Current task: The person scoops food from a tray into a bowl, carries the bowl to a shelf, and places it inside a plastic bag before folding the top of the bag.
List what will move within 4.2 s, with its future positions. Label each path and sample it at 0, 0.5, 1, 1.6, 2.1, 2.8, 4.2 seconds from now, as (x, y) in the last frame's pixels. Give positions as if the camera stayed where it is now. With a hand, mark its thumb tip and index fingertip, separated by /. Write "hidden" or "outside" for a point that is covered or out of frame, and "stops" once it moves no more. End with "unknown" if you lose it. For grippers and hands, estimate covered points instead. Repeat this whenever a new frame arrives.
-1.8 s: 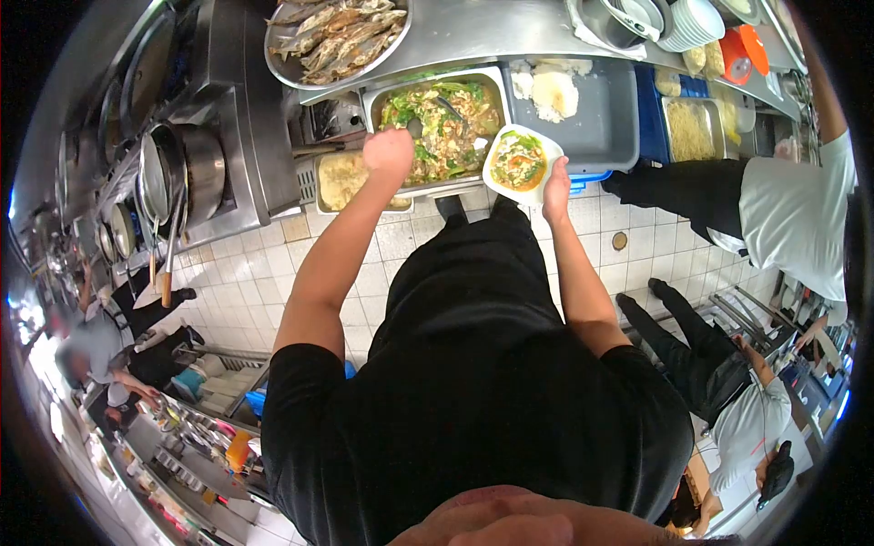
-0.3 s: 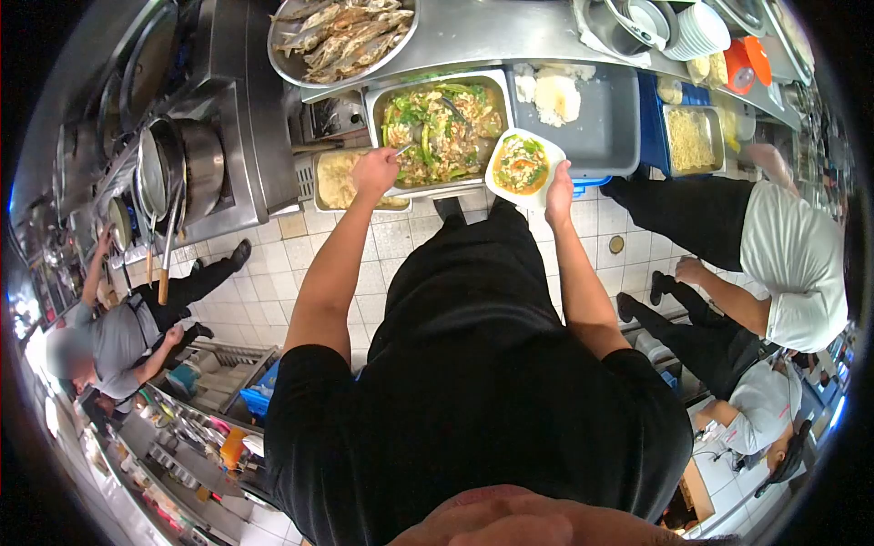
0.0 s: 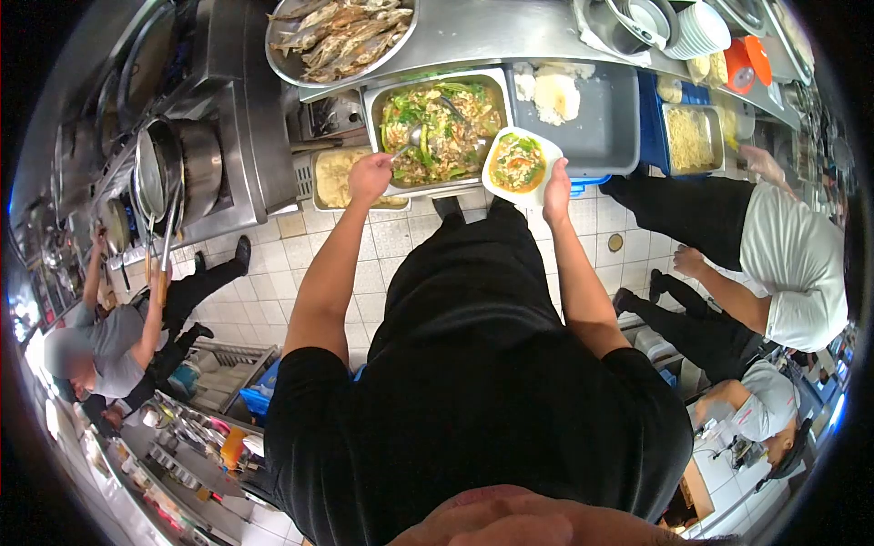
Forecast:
white square bowl: (520, 165) (521, 164) (512, 159) (462, 135) (462, 135) (485, 143) (527, 157)
metal serving spoon: (406, 145) (403, 151) (390, 150) (405, 139) (428, 119) (414, 104) (419, 122)
left hand: (389, 160)/(391, 155) (385, 158)/(391, 153) (373, 155)/(376, 151) (382, 141)/(387, 137) (394, 135)/(398, 129) (376, 125)/(383, 113) (391, 129)/(397, 123)
right hand: (565, 154)/(545, 151) (565, 153)/(547, 151) (555, 146)/(534, 144) (507, 116)/(485, 118) (510, 114)/(486, 116) (531, 127)/(505, 127) (572, 149)/(548, 143)

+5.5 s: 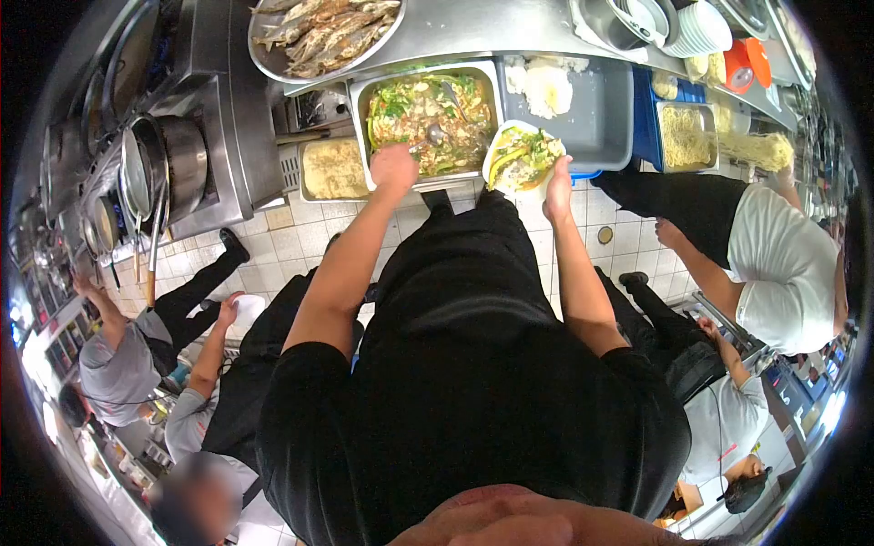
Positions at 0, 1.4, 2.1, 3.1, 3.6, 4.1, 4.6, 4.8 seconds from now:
white square bowl: (523, 158) (531, 174) (546, 171) (489, 134) (494, 142) (517, 165) (550, 199) (577, 232)
metal serving spoon: (426, 139) hidden (465, 111) (451, 123) (464, 148) (504, 182) (441, 169) (413, 172)
left hand: (405, 154)/(406, 151) (455, 92)/(452, 94) (446, 90)/(448, 91) (426, 120)/(426, 117) (441, 175)/(442, 165) (477, 220)/(479, 204) (421, 196)/(420, 187) (404, 193)/(401, 185)
right hand: (567, 151)/(544, 143) (577, 170)/(553, 158) (590, 176)/(568, 161) (546, 128)/(517, 117) (553, 136)/(517, 119) (571, 148)/(536, 139) (601, 188)/(567, 175) (628, 232)/(597, 211)

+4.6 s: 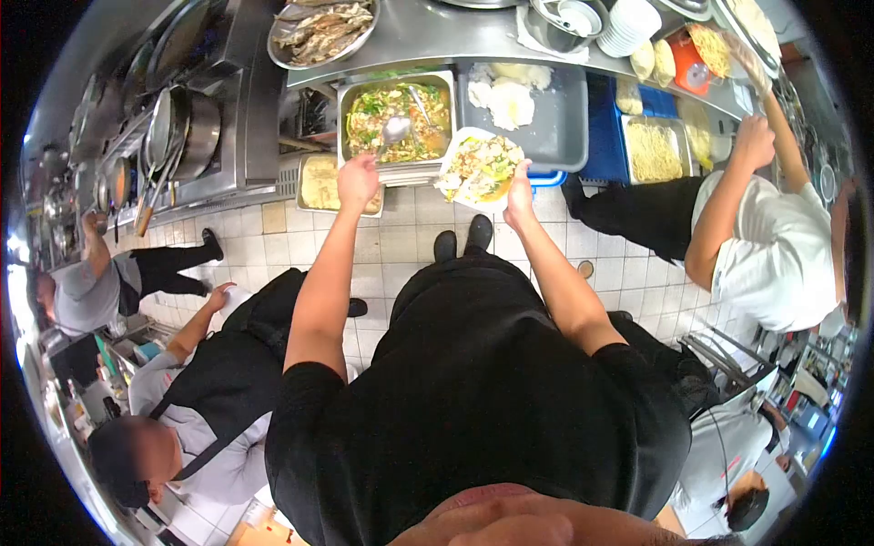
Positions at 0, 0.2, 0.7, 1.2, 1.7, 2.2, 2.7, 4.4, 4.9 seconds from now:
white square bowl: (482, 169) (507, 198) (569, 279) (623, 323) (668, 344) (715, 322) (732, 306) (778, 380) (771, 386)
metal serving spoon: (388, 139) (373, 151) (377, 157) (401, 177) (401, 177) hidden hidden hidden hidden
left hand: (370, 162)/(372, 157) (364, 170)/(364, 165) (363, 172)/(351, 159) (578, 268)/(577, 268) (684, 317)/(672, 321) (729, 304)/(721, 309) (744, 289)/(736, 294) (785, 374)/(780, 378) (777, 383)/(772, 385)
right hand: (528, 155)/(500, 151) (557, 194)/(530, 182) (611, 296)/(588, 270) (650, 341)/(638, 318) (691, 364)/(680, 344) (653, 392)/(642, 382) (684, 362)/(681, 366) (715, 384)/(717, 383) (750, 340)/(753, 334)

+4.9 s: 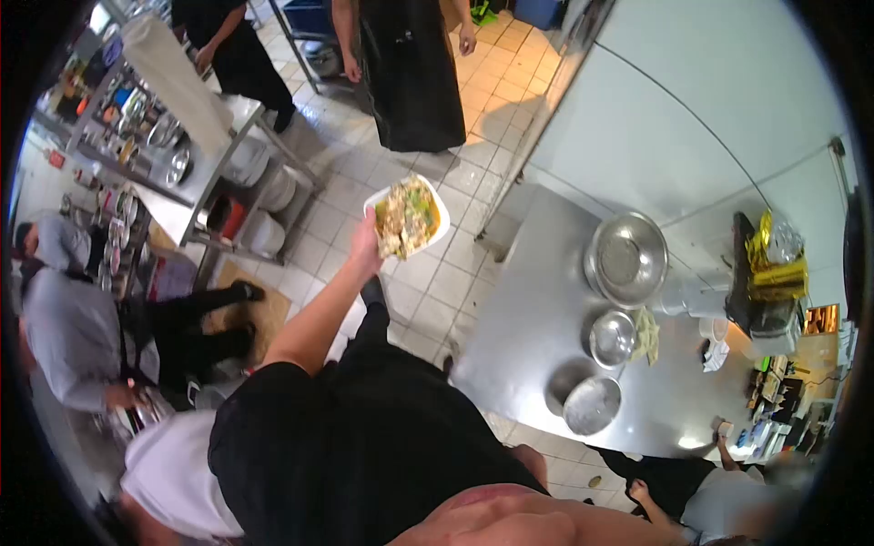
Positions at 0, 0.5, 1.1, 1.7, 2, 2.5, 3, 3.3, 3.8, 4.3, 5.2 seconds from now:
white square bowl: (407, 217) (346, 140) (298, 62) (281, 15) (263, 2) outside outside outside outside outside outside
left hand: (370, 205)/(391, 204) (318, 124)/(339, 129) (275, 59)/(292, 59) (262, 19)/(273, 16) (245, 6)/(254, 4) outside outside outside outside outside outside
right hand: (499, 445)/(496, 458) (455, 206)/(450, 223) outside (310, 3)/(321, 6) outside (347, 26)/(348, 35) outside outside/(376, 2) (363, 20)/(363, 27) outside/(314, 3) outside

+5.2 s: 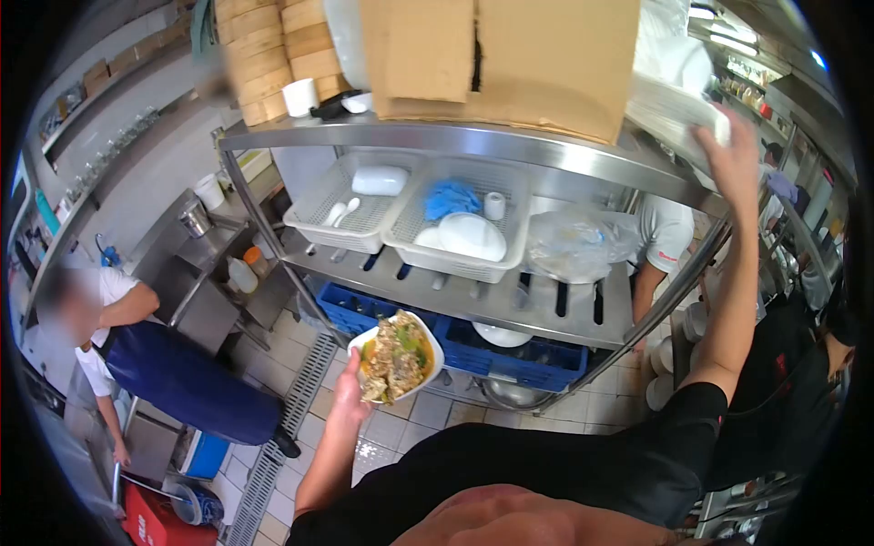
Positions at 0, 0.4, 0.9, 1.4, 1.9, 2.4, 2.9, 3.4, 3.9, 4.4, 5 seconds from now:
white square bowl: (396, 358) (360, 387) (360, 399) (434, 362) (514, 332) (611, 285) (677, 237) (716, 168) (695, 148) (682, 130) (686, 134)
plastic pack of white paper napkins: (676, 116) (747, 63) (741, 213) (682, 357) (556, 271) (555, 281) (555, 290) stops
left hand: (351, 346)/(377, 345) (313, 372)/(338, 373) (316, 382)/(345, 384) (385, 321)/(416, 332) (469, 281)/(497, 297) (578, 223)/(599, 246) (642, 166)/(668, 207) (664, 97)/(691, 142) (554, 163)/(610, 207) (429, 281)/(482, 305) (293, 344)/(339, 351)

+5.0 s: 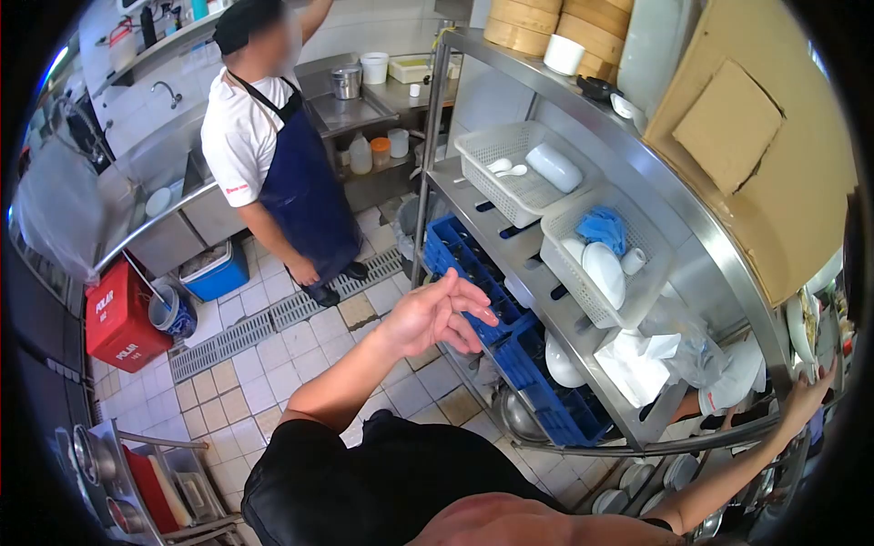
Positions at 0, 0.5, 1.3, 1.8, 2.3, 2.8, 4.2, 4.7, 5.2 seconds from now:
left hand: (448, 265)/(485, 300) (362, 240)/(394, 271) (497, 368)/(489, 384) (523, 416)/(518, 421) (434, 413)/(435, 409) (508, 409)/(501, 408) (589, 460)/(588, 462) (681, 367)/(676, 368) (680, 311)/(677, 314)

